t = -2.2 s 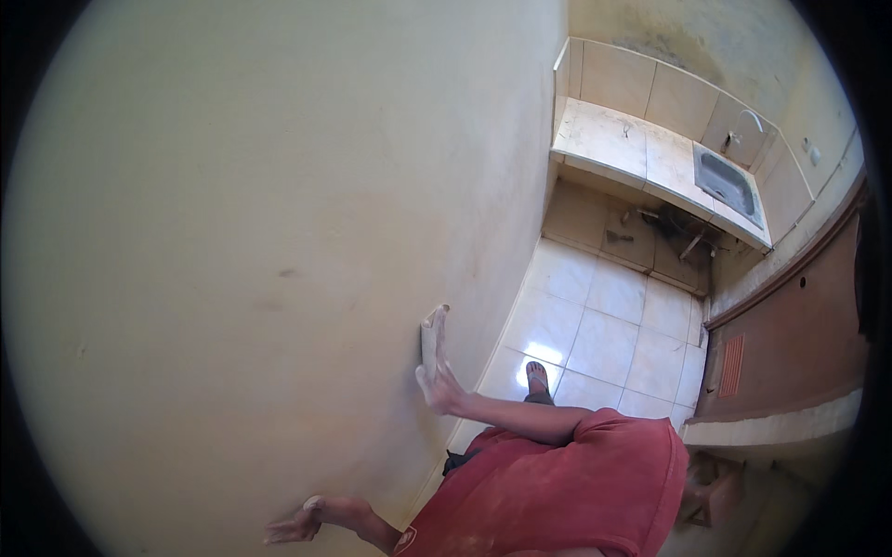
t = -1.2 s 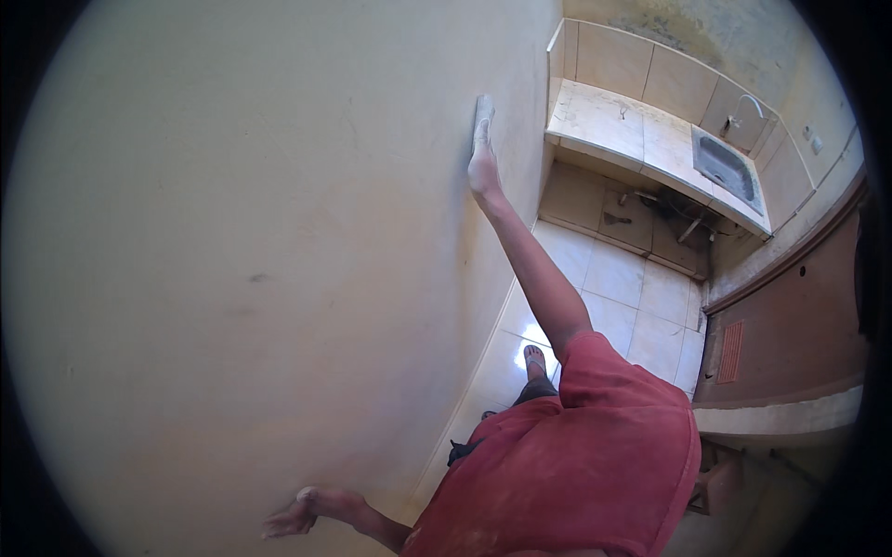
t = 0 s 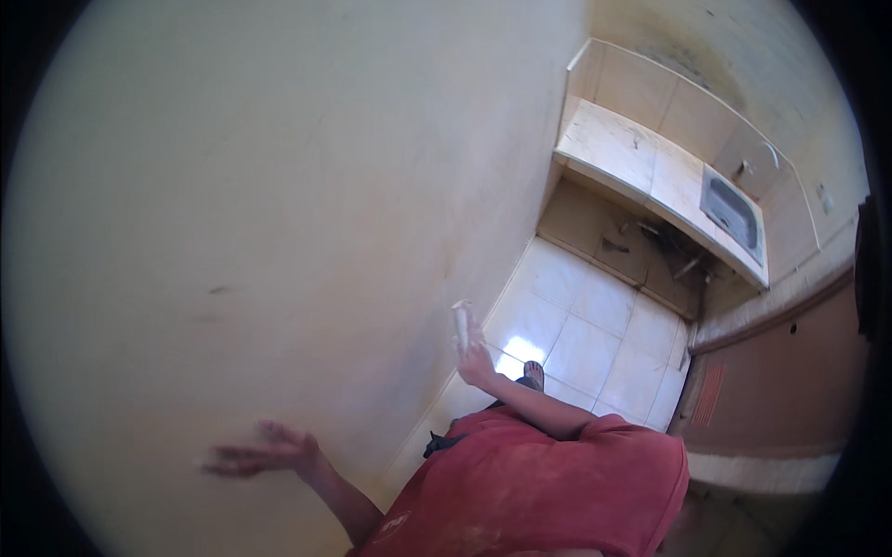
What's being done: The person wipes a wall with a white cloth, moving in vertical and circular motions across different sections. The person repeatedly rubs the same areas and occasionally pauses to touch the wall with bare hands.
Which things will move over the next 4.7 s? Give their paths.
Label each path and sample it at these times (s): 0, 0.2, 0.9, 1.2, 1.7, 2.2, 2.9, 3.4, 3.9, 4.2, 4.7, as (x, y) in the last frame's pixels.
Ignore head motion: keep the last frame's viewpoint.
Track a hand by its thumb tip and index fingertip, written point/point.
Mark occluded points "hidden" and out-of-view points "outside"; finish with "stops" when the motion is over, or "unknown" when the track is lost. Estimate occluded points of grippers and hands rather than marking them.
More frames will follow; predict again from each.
folded white cloth or sanding sheet: (461, 326) (498, 295) (584, 256) (578, 245) (599, 260) (604, 261) (617, 264) (634, 269) (650, 308) stops
left hand: (262, 424)/(211, 445) (303, 324)/(246, 324) (387, 228)/(346, 210) (499, 210)/(489, 187) (435, 14)/outside (541, 158)/(538, 143) (566, 130)/(563, 112) (555, 110)/(544, 92) outside (565, 158)/(557, 144) (532, 1)/outside
right hand: (456, 339)/(464, 309) (495, 307)/(502, 279) (583, 258)/(582, 249) (581, 244)/(576, 239) (599, 259)/(596, 256) (606, 256)/(603, 254) (619, 261)/(615, 261) (640, 267)/(635, 270) (657, 299)/(650, 304) unknown

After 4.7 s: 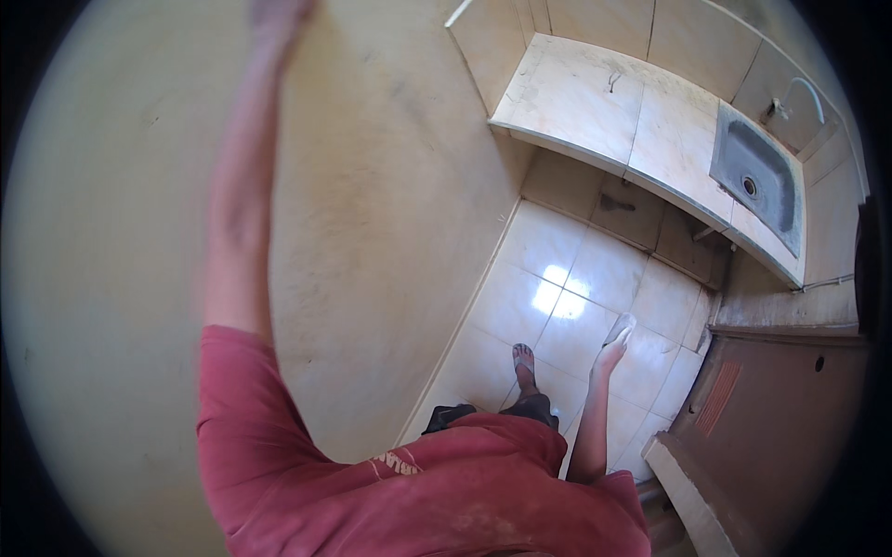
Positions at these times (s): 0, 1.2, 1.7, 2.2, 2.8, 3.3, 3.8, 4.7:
folded white cloth or sanding sheet: (620, 330) (265, 440) (230, 339) (218, 278) (231, 364) (287, 425) (231, 391) (279, 434)
left hand: outside (244, 513)/(232, 526) (238, 498)/(234, 501) (241, 497)/(241, 502) (234, 494)/(232, 493) (233, 489)/(227, 491) (230, 497)/(224, 504) (223, 506)/(221, 523)
right hand: (627, 326)/(627, 320) (264, 440)/(255, 422) (224, 345)/(221, 313) (229, 319)/(231, 279) (234, 372)/(218, 350) (285, 424)/(273, 408) (230, 396)/(220, 373) (280, 435)/(264, 425)

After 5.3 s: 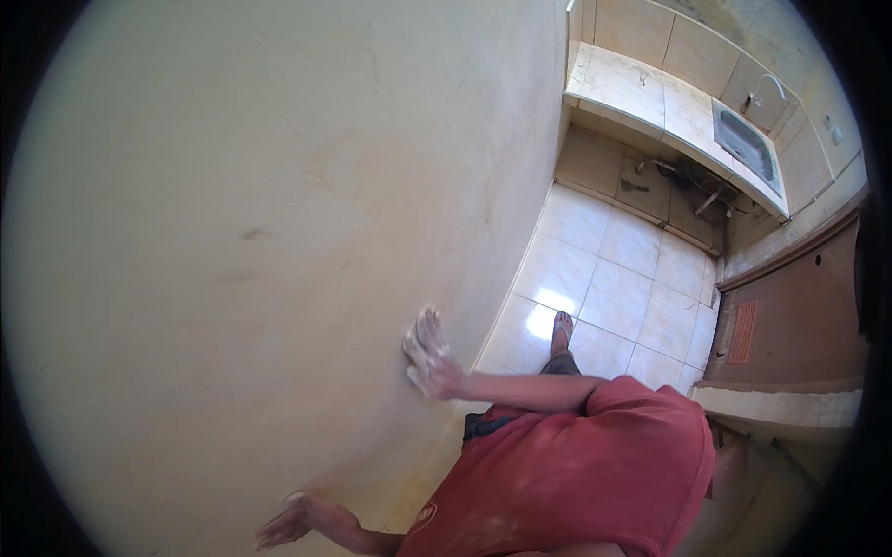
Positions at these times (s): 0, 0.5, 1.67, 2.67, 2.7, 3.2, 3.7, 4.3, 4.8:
folded white cloth or sanding sheet: (421, 343) (473, 158) (462, 219) (400, 401) (398, 399) (404, 354) (391, 287) (348, 322) (373, 354)
left hand: (262, 504)/(253, 545) (253, 496)/(241, 535) outside (253, 552)/outside (253, 553)/outside outside outside outside outside
right hand: (403, 358)/(405, 319) (457, 173)/(489, 137) (452, 209)/(474, 182) (389, 420)/(394, 383) (388, 414)/(393, 377) (388, 372)/(396, 333) (368, 328)/(372, 267) (338, 382)/(326, 327) (354, 384)/(346, 342)

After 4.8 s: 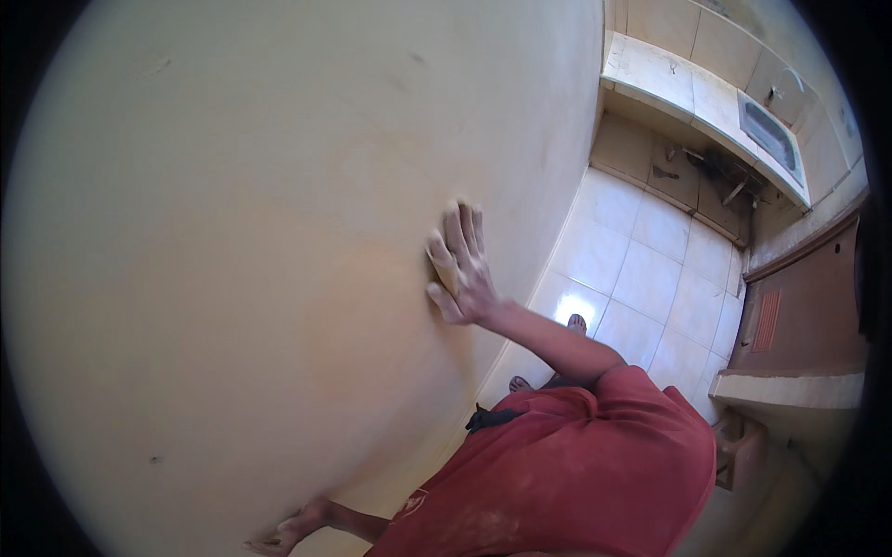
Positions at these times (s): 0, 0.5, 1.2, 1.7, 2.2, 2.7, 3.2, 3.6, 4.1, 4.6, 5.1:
folded white cloth or sanding sheet: (450, 252) (466, 288) (456, 269) (472, 308) (435, 258) (396, 233) (449, 276) (462, 305) (416, 196) (420, 250) (457, 310)
right hand: (425, 288)/(424, 236) (446, 310)/(450, 272) (434, 299)/(434, 253) (455, 324)/(454, 295) (416, 296)/(406, 256) (388, 297)/(378, 248) (430, 321)/(421, 265) (446, 334)/(439, 293) (390, 262)/(380, 189) (397, 301)/(385, 245) (441, 343)/(435, 307)

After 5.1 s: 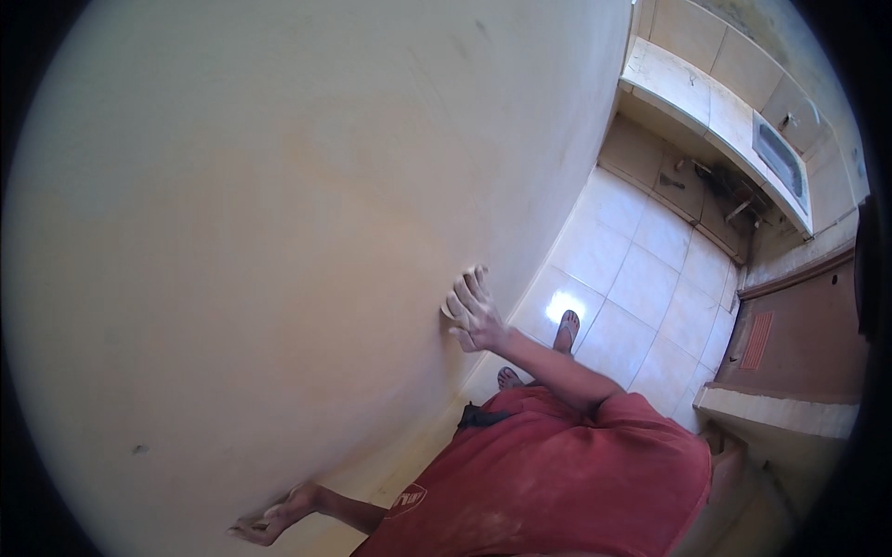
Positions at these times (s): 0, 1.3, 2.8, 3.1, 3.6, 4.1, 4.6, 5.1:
folded white cloth or sanding sheet: (463, 301) (454, 327) (453, 226) (393, 367) (479, 213) (474, 212) (382, 389) (380, 423)
left hand: (262, 514)/(235, 524) (264, 514)/(236, 520) (267, 512)/(242, 517) (262, 508)/(238, 522) (257, 531)/(240, 544) (264, 543)/(242, 553) (268, 540)/(247, 550) (266, 537)/(245, 540)
right hand: (444, 333)/(440, 296) (436, 348)/(431, 324) (420, 265)/(425, 211) (386, 386)/(367, 365) (452, 236)/(483, 177) (454, 224)/(496, 171) (370, 396)/(377, 363) (369, 416)/(369, 396)

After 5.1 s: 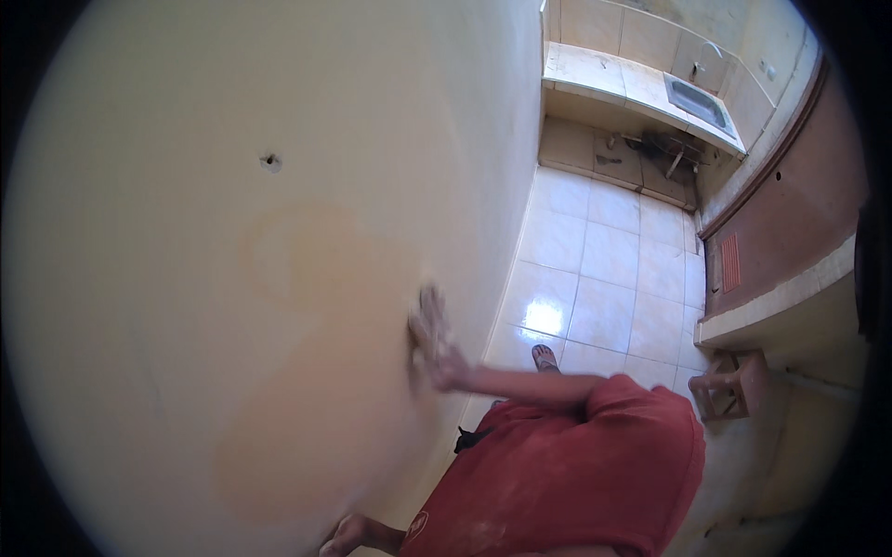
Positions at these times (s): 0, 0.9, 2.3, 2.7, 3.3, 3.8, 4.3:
folded white cloth or sanding sheet: (425, 330) (426, 244) (633, 163) (627, 164) (639, 177) (650, 170) (660, 185)
left hand: (312, 545)/outside (301, 547)/outside (561, 202)/(556, 186) (431, 92)/(392, 77) (507, 58)/(486, 32) (557, 132)/(556, 123) outside
right hand: (410, 335)/(411, 291) (416, 263)/(420, 212) (629, 166)/(628, 165) (626, 159)/(622, 170) (639, 170)/(636, 176) (653, 163)/(650, 170) (666, 178)/(661, 185)

